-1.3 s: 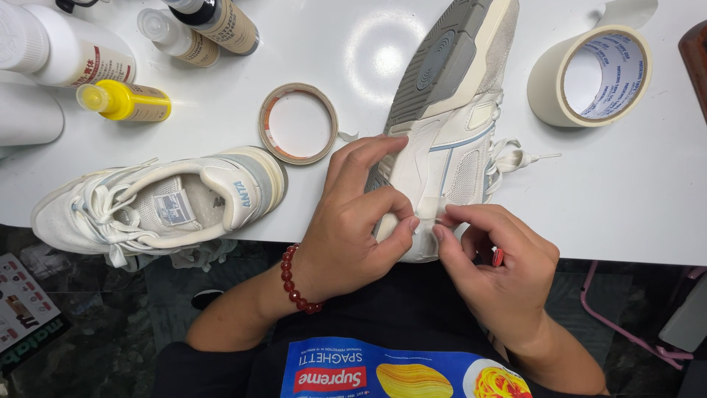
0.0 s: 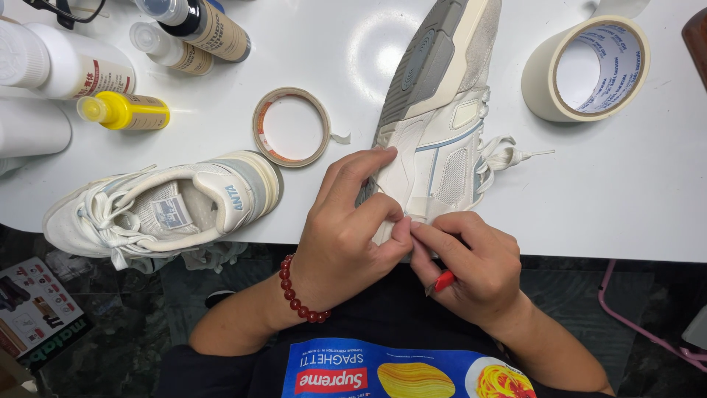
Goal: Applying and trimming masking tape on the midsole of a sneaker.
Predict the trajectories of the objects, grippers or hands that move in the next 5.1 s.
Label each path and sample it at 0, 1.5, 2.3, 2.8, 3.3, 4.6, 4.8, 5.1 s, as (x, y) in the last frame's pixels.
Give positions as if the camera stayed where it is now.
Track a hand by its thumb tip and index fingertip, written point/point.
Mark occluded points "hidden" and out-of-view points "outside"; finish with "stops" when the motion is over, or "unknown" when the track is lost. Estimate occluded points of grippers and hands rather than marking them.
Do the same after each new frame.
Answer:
white sneaker with grey sole: (436, 127) (435, 128) (442, 143) (445, 139) (424, 144) (376, 155) (387, 163) (372, 165)
red utility knife: (444, 281) (422, 278) (477, 243) (473, 234) (488, 245) outside outside (434, 386)
left hand: (402, 220)/(388, 216) (384, 213)/(373, 143) (404, 221)/(377, 124) (406, 223)/(384, 121) (383, 232)/(369, 140) (330, 280)/(303, 160) (335, 293)/(306, 168) (344, 305)/(282, 191)
right hand: (414, 241)/(416, 225) (402, 245)/(402, 217) (480, 258)/(456, 248) (433, 231)/(452, 226) (455, 258)/(458, 235) unknown

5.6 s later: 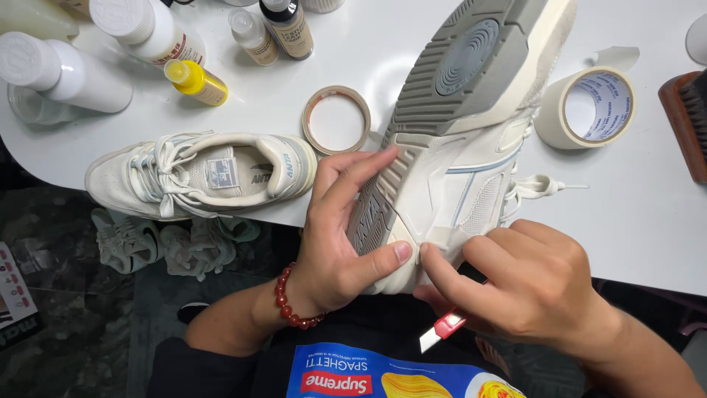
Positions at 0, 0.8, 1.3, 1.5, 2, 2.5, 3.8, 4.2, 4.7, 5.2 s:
white sneaker with grey sole: (462, 142) (487, 149) (446, 115) (430, 112) (413, 112) (428, 119) (394, 116) (393, 114) (414, 114) (420, 113)
red utility knife: (445, 326) (486, 345) (476, 332) (481, 308) (483, 304) (494, 312) (521, 270) (505, 267) (535, 260) (526, 265)
left hand: (401, 251)/(385, 156) (413, 265)/(413, 166) (419, 252)/(358, 152) (420, 248)/(357, 153) (422, 255)/(348, 156) (424, 256)/(365, 166) (437, 250)/(362, 163) (429, 247)/(352, 161) (400, 229)/(339, 120) (414, 239)/(338, 123)
right hand: (423, 277)/(424, 246) (444, 285)/(441, 263) (435, 258)/(445, 242) (431, 250)/(442, 237) (428, 250)/(441, 235) (431, 255)/(443, 238) (444, 255)/(437, 238) (441, 254)/(434, 239) (547, 268)/(496, 239) (481, 253)/(488, 233)

